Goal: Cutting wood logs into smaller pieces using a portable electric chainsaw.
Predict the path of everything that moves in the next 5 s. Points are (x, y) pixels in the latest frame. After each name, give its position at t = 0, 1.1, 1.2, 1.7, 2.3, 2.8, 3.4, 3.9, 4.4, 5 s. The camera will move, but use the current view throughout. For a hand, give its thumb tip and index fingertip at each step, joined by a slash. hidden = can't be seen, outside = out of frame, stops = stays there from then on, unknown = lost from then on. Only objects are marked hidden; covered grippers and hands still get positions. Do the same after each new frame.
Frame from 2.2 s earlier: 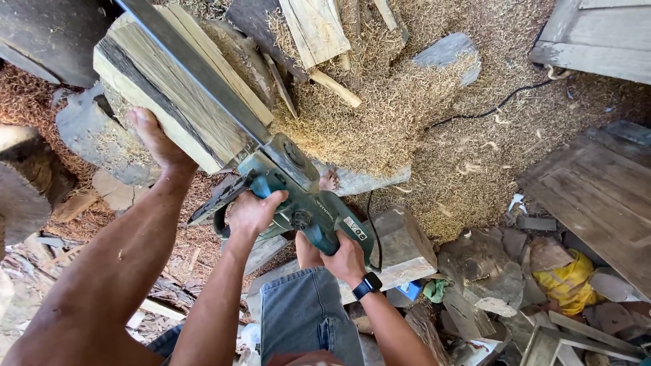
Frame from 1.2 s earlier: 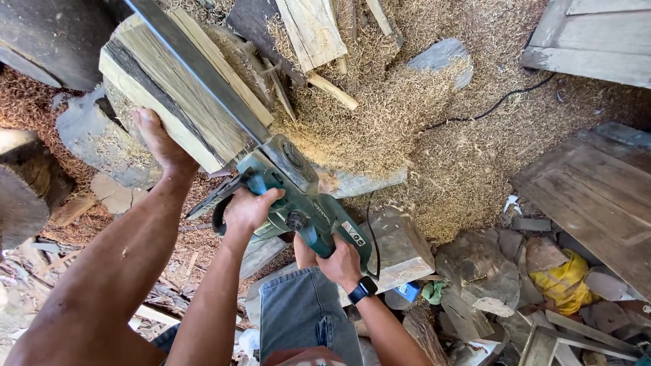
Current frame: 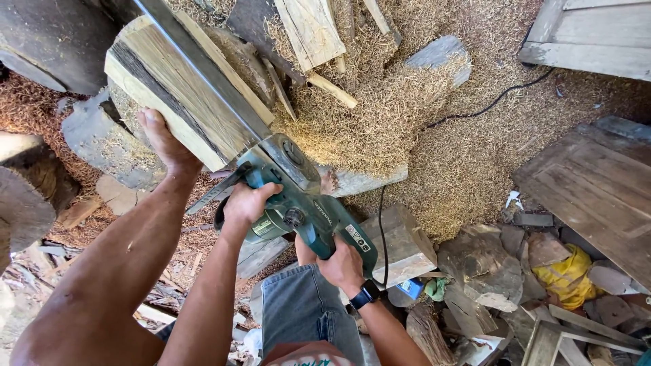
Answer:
teal electric chainsaw: (277, 176) (283, 168) (283, 168) (288, 164) (285, 164) (286, 165) (289, 165) (290, 163) (290, 161) (315, 146)
left hand: (278, 188)/(263, 191) (289, 180)/(266, 184) (291, 179)/(270, 180) (297, 176)/(281, 181) (290, 175)/(277, 181) (291, 176)/(274, 181) (296, 174)/(274, 179) (296, 173)/(276, 175) (296, 172)/(277, 175) (333, 159)/(310, 167)
right hand: (319, 253)/(329, 240) (324, 236)/(329, 225) (325, 234)/(329, 222) (326, 225)/(332, 216) (325, 229)/(330, 221) (326, 233)/(330, 223) (327, 228)/(333, 215) (327, 225)/(333, 216) (330, 227)/(335, 217) (351, 217)/(369, 202)

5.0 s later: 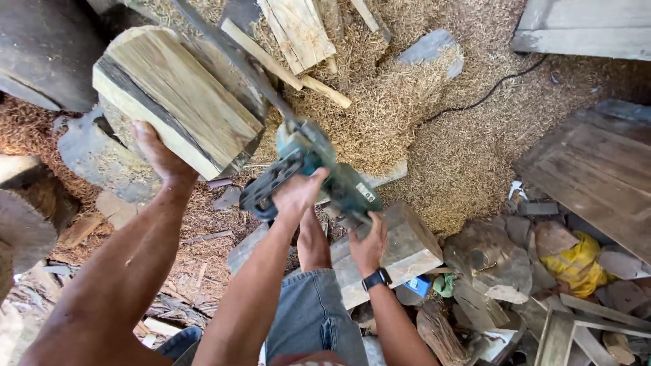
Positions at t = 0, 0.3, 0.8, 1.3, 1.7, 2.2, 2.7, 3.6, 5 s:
teal electric chainsaw: (308, 158) (360, 129) (348, 130) stops
pale faceted log block: (176, 102) (176, 102) (176, 102) (185, 107) (187, 142) (205, 157) (200, 142) (240, 171) (235, 149)
left hand: (327, 170)/(304, 178) (374, 140)/(356, 154) (359, 158)/(349, 140) (164, 107)/(130, 110) (148, 151)/(96, 154) (151, 171)/(168, 147) (125, 143)/(150, 138) (183, 171)/(201, 178) (196, 167)/(191, 151)
right hand: (348, 226)/(366, 210) (357, 283)/(369, 271) (362, 279)/(372, 272) (244, 103)/(264, 86) (202, 136)/(224, 105) (235, 160)/(229, 139) (212, 156)/(225, 111) (266, 213)/(274, 166) (248, 185)/(266, 142)

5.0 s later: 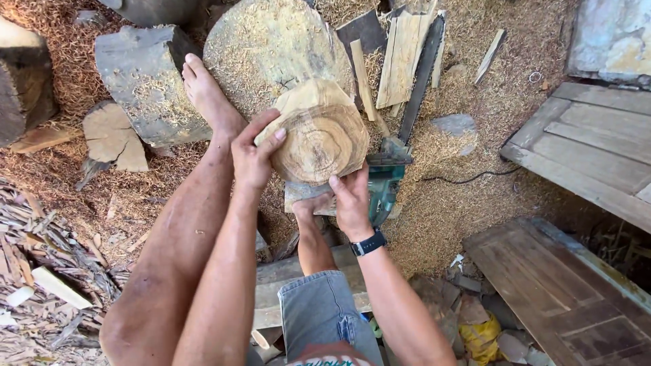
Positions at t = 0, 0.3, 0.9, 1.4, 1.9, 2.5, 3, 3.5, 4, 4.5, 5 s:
teal electric chainsaw: (390, 161) (390, 161) (390, 161) (390, 161) (390, 161) (390, 161) (390, 161) (390, 161) (390, 161) (390, 161) (439, 183)
pale faceted log block: (313, 134) (308, 132) (294, 129) (297, 132) (287, 122) (296, 126) (303, 169) (322, 109) (334, 81) (333, 56) (352, 67)
left hand: (286, 136)/(278, 116) (320, 191)/(316, 181) (240, 83)/(190, 69) (253, 104)/(272, 107) (240, 85)/(253, 87) (245, 95)/(260, 94) (272, 159)/(285, 162) (307, 124)/(283, 101) (332, 99)/(323, 52) (336, 97)/(322, 77) (361, 114)/(355, 93)
right hand: (331, 178)/(354, 145) (347, 97)/(345, 66) (365, 116)/(332, 116) (353, 129)/(333, 124) (350, 100)/(337, 81) (357, 102)/(343, 83) (353, 184)/(343, 174) (354, 153)/(366, 131) (362, 174)/(363, 167) (366, 280)/(368, 280) (376, 195)/(375, 193)

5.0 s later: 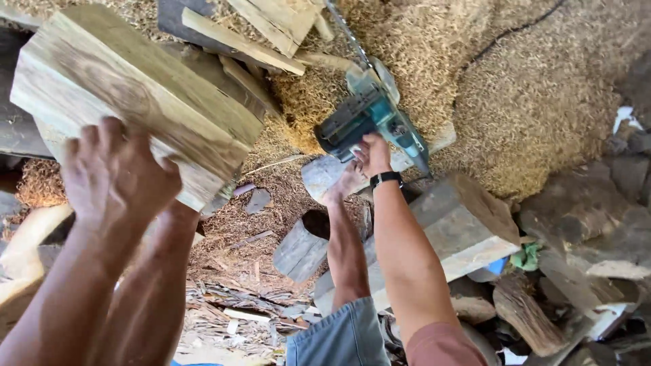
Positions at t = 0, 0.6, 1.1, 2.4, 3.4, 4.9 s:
teal electric chainsaw: (370, 107) (335, 220) (264, 269) (249, 242) (246, 244) (238, 263)
pale faceted log block: (140, 102) (141, 149) stops
left hand: (161, 160)/(135, 148) (364, 235)/(353, 196) (294, 261)/(273, 250) (274, 240)/(261, 253) (268, 239)/(254, 247) (261, 247)/(251, 248)
right hand: (367, 137)/(367, 134) (351, 240)/(348, 235) (342, 318)/(354, 279) (330, 276)/(341, 262) (332, 282)/(341, 269) (330, 296)/(340, 285)

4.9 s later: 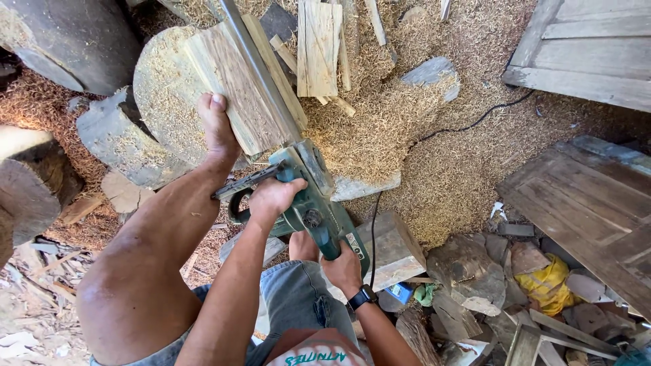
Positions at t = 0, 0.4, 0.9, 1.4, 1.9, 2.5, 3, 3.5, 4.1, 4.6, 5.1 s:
teal electric chainsaw: (302, 178) (301, 180) (301, 179) (301, 180) (303, 178) (308, 176) (313, 171) (310, 165) (311, 164) (310, 175) (313, 175)
left hand: (304, 185)/(282, 192) (303, 185)/(282, 190) (302, 181)/(282, 186) (302, 178)/(287, 189) (304, 175)/(289, 191) (307, 171)/(295, 189) (312, 166)/(297, 181) (319, 169)/(308, 175) (268, 135)/(260, 135) (319, 184)/(304, 191) (320, 177)/(302, 184)
right hand: (325, 254)/(333, 249) (321, 256)/(331, 250) (313, 261)/(330, 253) (308, 267)/(334, 257) (307, 272)/(335, 257) (311, 274)/(343, 254) (323, 259)/(345, 253) (342, 236)/(341, 221) (345, 233)/(349, 220) (333, 239)/(336, 228) (336, 246)/(339, 238)

